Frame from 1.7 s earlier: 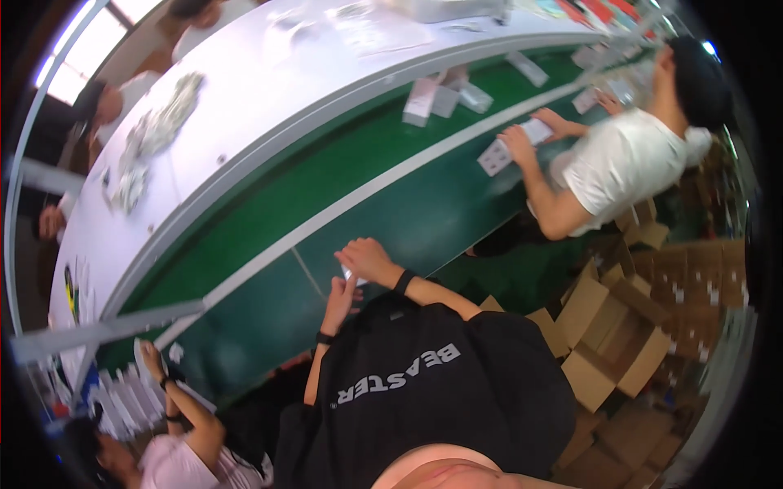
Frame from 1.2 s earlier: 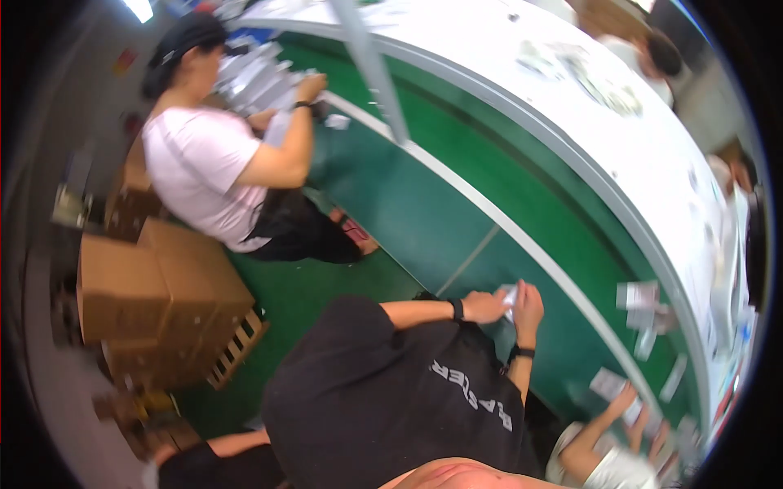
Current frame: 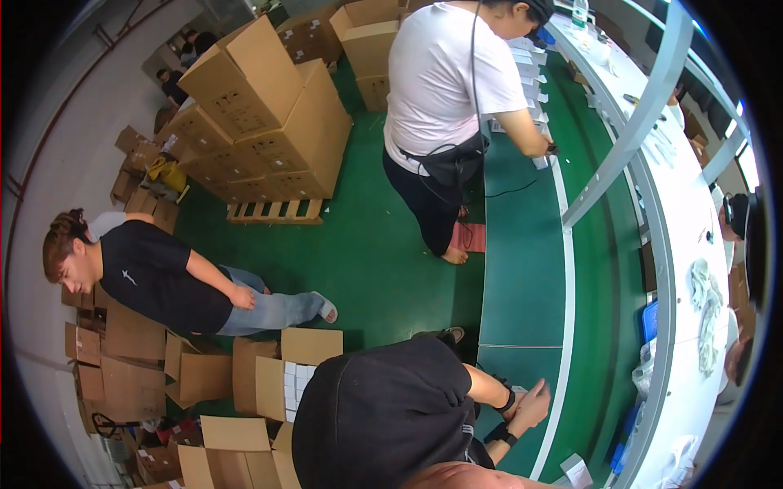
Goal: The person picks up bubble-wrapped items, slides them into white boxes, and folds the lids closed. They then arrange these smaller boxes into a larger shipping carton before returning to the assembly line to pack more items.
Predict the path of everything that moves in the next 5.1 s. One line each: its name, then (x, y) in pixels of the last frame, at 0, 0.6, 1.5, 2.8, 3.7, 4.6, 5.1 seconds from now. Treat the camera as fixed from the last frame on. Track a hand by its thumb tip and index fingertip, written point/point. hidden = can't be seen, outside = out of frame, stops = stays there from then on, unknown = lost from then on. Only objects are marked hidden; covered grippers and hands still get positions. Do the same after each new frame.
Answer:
small white box: (524, 394) (524, 394) hidden hidden hidden (513, 444) (514, 447)
small white box: hidden hidden hidden hidden (545, 383) (541, 394) (543, 399)
left hand: (546, 409)/(546, 415) (529, 423)/(528, 425) (516, 418)/(519, 413) (514, 439)/(521, 435) (511, 459)/(521, 462) (528, 397)/(566, 393) (540, 405)/(575, 401)
right hand: (551, 380)/(551, 380) (548, 386)/(546, 385) (545, 390)/(533, 395) (552, 420)/(533, 426) (543, 445)/(554, 441) (508, 454)/(533, 459) (509, 453)/(536, 459)

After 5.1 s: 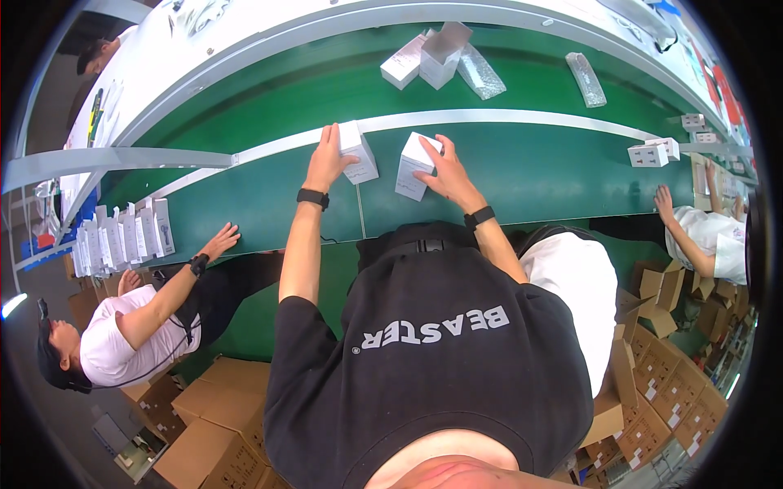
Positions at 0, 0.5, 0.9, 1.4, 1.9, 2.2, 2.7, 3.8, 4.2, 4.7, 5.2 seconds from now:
small white box: (417, 166) (416, 165) (430, 172) (443, 175) stops
small white box: (356, 152) (382, 164) (396, 173) (416, 181) stops
left hand: (355, 160)/(340, 120) (376, 180)/(376, 138) (413, 186)/(402, 152) (411, 173)/(402, 147) (402, 144)/(405, 161) (413, 147)/(418, 164) (424, 152)/(429, 167) (466, 162)/(465, 154) (470, 163)/(471, 152) (476, 161)/(476, 152) (484, 161)/(484, 153)
right hand: (418, 176)/(423, 138) (423, 182)/(421, 144) (436, 191)/(439, 147) (436, 195)/(446, 148) (430, 147)/(434, 160) (424, 153)/(429, 166) (434, 153)/(431, 165) (459, 157)/(457, 147) (466, 155)/(464, 146) (474, 155)/(472, 146) (480, 155)/(477, 147)

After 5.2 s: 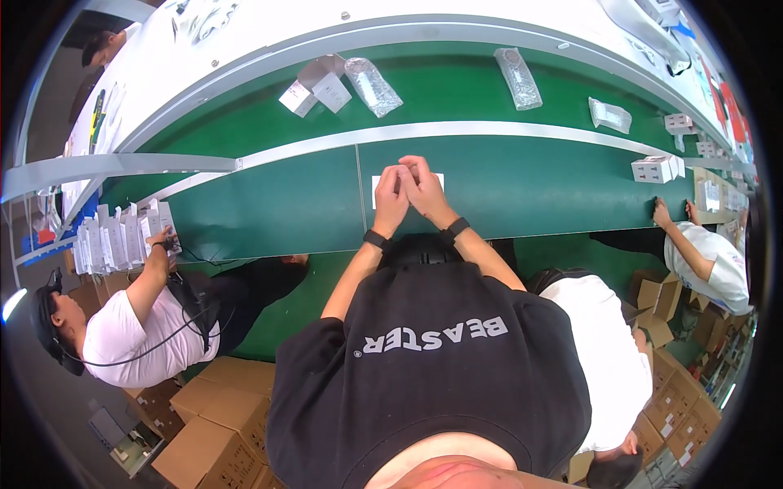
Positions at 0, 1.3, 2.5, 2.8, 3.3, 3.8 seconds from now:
left hand: (406, 175)/(407, 167) (436, 176)/(435, 167) (468, 180)/(469, 168) (475, 179)/(476, 168) (491, 178)/(491, 165) (508, 182)/(508, 169)
right hand: (402, 170)/(402, 162) (431, 168)/(431, 159) (462, 173)/(463, 161) (471, 173)/(470, 161) (485, 171)/(484, 161) (504, 174)/(503, 163)

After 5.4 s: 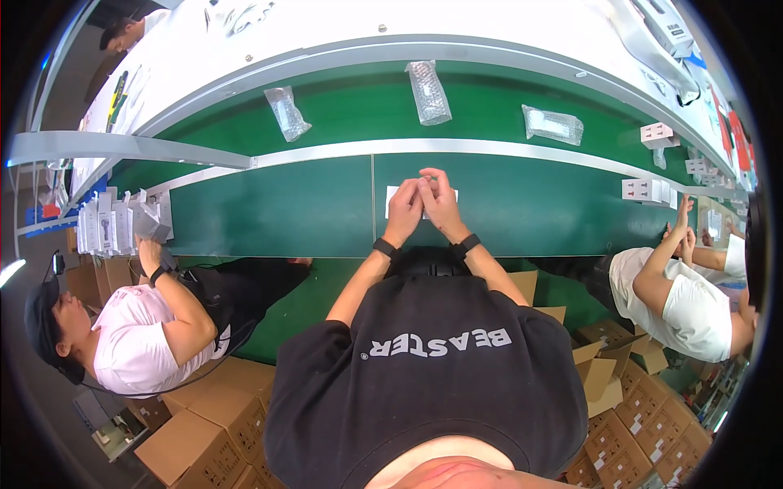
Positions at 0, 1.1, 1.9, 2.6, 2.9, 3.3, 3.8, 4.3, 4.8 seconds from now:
left hand: (423, 189)/(427, 181) (449, 192)/(451, 183) (470, 195)/(469, 183) (483, 197)/(483, 185) (492, 195)/(491, 184) (503, 196)/(503, 184) (510, 194)/(511, 184) (522, 196)/(524, 186) (536, 203)/(538, 192)
right hand: (421, 182)/(422, 173) (448, 185)/(449, 175) (471, 188)/(471, 179) unknown

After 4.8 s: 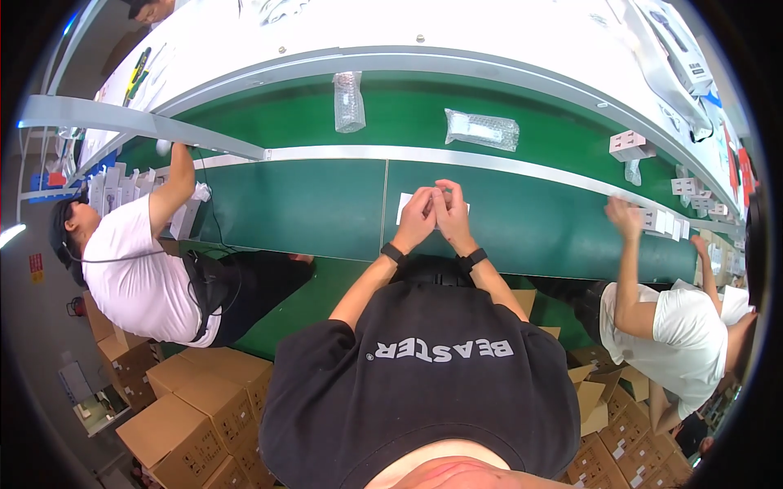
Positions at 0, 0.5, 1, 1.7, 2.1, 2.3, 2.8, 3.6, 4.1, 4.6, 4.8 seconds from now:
bubble-wrapped item: hidden (408, 102) (408, 102) (408, 102) (408, 102) (408, 102) (396, 97) (374, 147) (532, 239) (636, 281) (646, 289)
left hand: (436, 202)/(440, 191) (446, 199)/(447, 188) (459, 198)/(461, 187) (470, 200)/(473, 189) (475, 198)/(476, 185) (467, 183)/(465, 169) (396, 121)/(383, 96) (363, 145)/(356, 135) (449, 269)/(457, 241) (519, 292)/(530, 274) (516, 298)/(518, 275)
right hand: (436, 193)/(438, 184) (451, 197)/(450, 185) (456, 196)/(460, 182) (469, 197)/(472, 184) (474, 196)/(477, 184) (480, 198)/(483, 186) (483, 206)/(488, 194) (478, 203)/(481, 196) (520, 197)/(501, 182) (548, 253)/(553, 226) (546, 272)/(568, 258)

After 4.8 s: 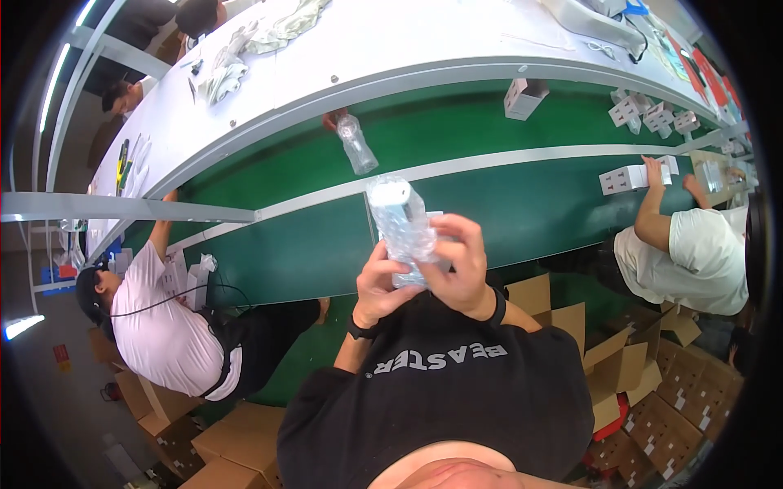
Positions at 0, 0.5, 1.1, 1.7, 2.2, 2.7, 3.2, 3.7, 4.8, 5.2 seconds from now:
bubble-wrapped item: (401, 230) (393, 235) (393, 233) (317, 285) (284, 271) (250, 255) (251, 265) stops
left hand: (422, 291)/(406, 268) (414, 286)/(405, 270) (422, 272)/(419, 262) (386, 290)/(361, 245) (276, 275)/(282, 274) (257, 252)/(257, 254) (324, 257)/(318, 257) (387, 247)/(382, 244) (459, 236)/(453, 218) (458, 239)/(454, 221)
right hand: (414, 256)/(428, 234) (396, 270)/(424, 221) (401, 251)/(423, 200) (375, 292)/(360, 261) (402, 273)/(391, 241) (509, 241)/(525, 215) (488, 253)/(505, 250) (489, 247)/(501, 251) (423, 218)/(422, 215) (424, 219)/(422, 216)

